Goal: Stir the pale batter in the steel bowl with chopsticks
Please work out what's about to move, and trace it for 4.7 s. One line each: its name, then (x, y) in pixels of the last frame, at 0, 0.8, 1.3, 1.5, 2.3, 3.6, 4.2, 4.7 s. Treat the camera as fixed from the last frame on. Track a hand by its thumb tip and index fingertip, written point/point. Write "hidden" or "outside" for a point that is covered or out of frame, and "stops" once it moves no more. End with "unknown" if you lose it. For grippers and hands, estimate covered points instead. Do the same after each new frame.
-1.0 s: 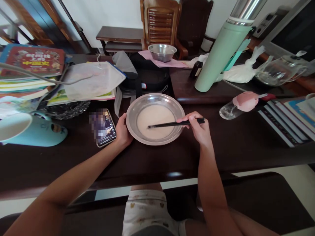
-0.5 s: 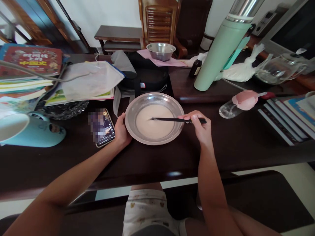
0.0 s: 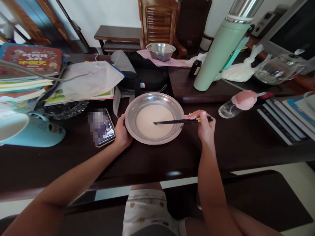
pair of black chopsticks: (183, 121) (184, 120) (178, 123) (178, 118) (182, 119) (183, 122) (175, 122) (175, 119)
right hand: (201, 111)/(189, 120) (199, 110)/(189, 120) (192, 114)/(184, 123) (191, 114)/(183, 121) (195, 111)/(186, 120) (199, 111)/(188, 122) (188, 115)/(181, 124) (187, 115)/(180, 120)

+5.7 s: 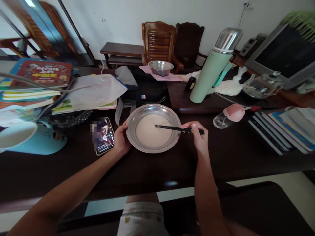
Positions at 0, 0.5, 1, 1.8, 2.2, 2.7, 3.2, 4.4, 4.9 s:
pair of black chopsticks: (180, 129) (174, 133) (172, 129) (175, 128) (174, 129) (179, 132) (172, 133) (175, 130) (179, 132)
left hand: (130, 125)/(131, 119) (125, 121)/(128, 121) stops
right hand: (192, 123)/(182, 127) (187, 125)/(178, 131) (183, 127)/(176, 131) (186, 125)/(179, 129) (187, 124)/(179, 130) (192, 123)/(182, 128) (186, 126)/(177, 132) (188, 125)/(179, 130) (191, 124)/(180, 131)

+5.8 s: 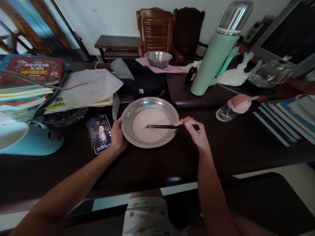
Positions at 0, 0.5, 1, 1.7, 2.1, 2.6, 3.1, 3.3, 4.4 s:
pair of black chopsticks: (173, 127) (179, 125) (175, 131) (177, 130) (176, 129) (171, 127) (173, 125) (179, 124) (173, 124)
right hand: (185, 122)/(178, 128) (191, 117)/(182, 124) (188, 120)/(179, 127) (190, 118)/(180, 127) (190, 119)/(179, 127) (184, 122)/(175, 128) (184, 121)/(176, 126) (193, 116)/(182, 123) (185, 121)/(177, 126)

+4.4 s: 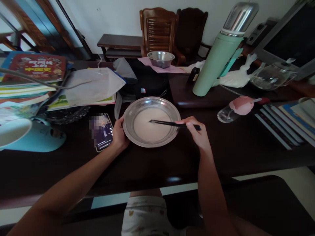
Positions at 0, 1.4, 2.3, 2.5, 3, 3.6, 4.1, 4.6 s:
pair of black chopsticks: (175, 125) (181, 128) (173, 127) (178, 123) (181, 127) (173, 125) (179, 124) (180, 125)
right hand: (186, 121)/(178, 127) (195, 117)/(184, 125) (186, 122)/(177, 127) (190, 119)/(180, 125) (194, 117)/(183, 125) (186, 121)/(178, 127) (191, 118)/(181, 125) (192, 118)/(182, 125)

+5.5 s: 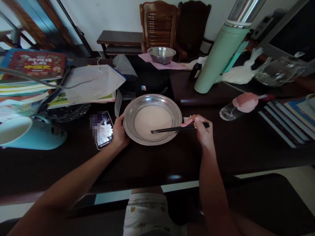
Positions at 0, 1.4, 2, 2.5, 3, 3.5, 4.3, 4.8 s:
pair of black chopsticks: (180, 128) (179, 122) (175, 127) (175, 123) (179, 123) (179, 127) (180, 126) (177, 127)
right hand: (194, 116)/(183, 124) (191, 117)/(181, 122) (188, 119)/(178, 127) (186, 120)/(178, 125) (192, 116)/(182, 123) (192, 117)/(180, 125) (195, 116)/(183, 124) (191, 118)/(180, 126)

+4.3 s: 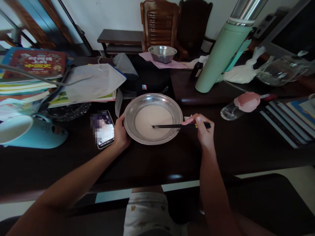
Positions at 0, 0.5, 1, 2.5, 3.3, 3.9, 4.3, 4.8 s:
pair of black chopsticks: (181, 126) (178, 127) (173, 125) (181, 122) (179, 121) (176, 127) (177, 126) (173, 124)
right hand: (196, 116)/(183, 123) (192, 117)/(180, 125) (186, 120)/(177, 126) (193, 115)/(182, 122) (190, 116)/(180, 122) (190, 118)/(179, 126) (192, 117)/(180, 124) (185, 120)/(176, 124)

